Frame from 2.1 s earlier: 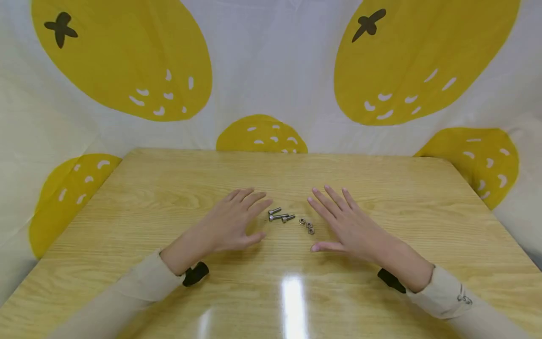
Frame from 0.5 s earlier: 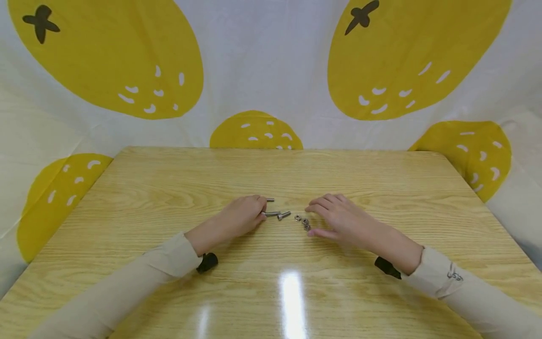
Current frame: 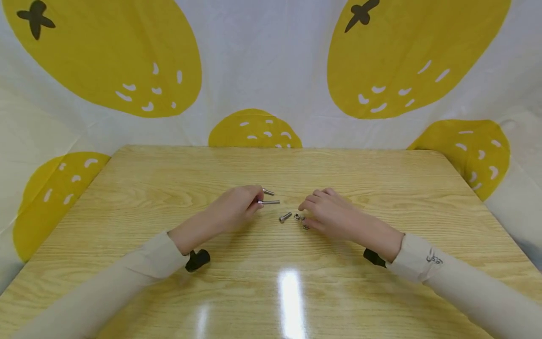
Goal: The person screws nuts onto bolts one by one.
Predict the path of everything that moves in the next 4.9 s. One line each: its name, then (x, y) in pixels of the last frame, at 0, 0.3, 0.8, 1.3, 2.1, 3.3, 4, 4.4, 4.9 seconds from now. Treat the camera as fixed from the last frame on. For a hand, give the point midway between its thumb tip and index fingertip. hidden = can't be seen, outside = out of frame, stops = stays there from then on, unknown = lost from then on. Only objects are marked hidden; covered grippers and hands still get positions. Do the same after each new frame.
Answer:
long silver bolt: (269, 202) (269, 201) (272, 207) (274, 202) (282, 196) (287, 195) (288, 196) (287, 194) (292, 193)
silver hex nut: (297, 217) (296, 216) (293, 214) (302, 198) (298, 194) (300, 194) (300, 195) (300, 195) (304, 193)
left hand: (260, 206) (260, 204) (262, 210) (265, 206) (272, 200) (277, 198) (277, 198) (276, 197) (281, 195)
right hand: (301, 219) (295, 220) (294, 218) (300, 200) (299, 192) (298, 196) (299, 197) (299, 197) (303, 192)

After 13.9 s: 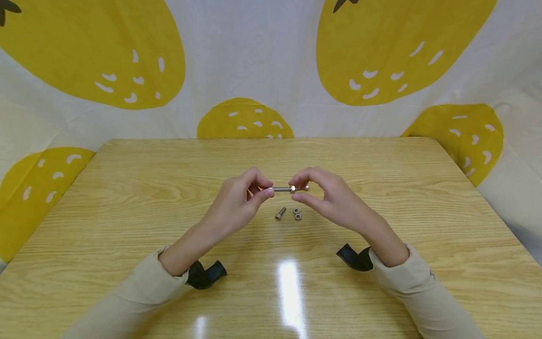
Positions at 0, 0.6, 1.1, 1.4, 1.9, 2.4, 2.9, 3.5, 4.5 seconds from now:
left hand: (271, 193) (272, 193) (272, 193) (272, 193) (273, 193) (273, 194) (265, 190) (268, 193) (264, 183)

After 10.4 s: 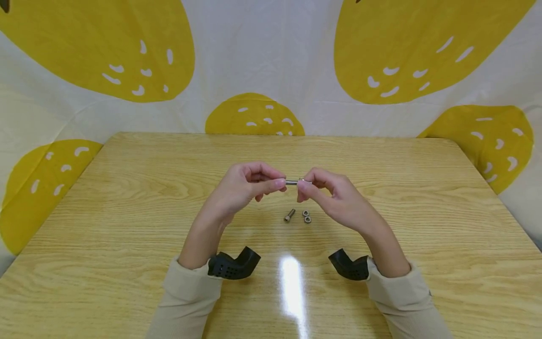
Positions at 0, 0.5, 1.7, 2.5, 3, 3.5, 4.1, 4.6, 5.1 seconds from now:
right hand: (300, 192) (301, 185) (297, 186) stops

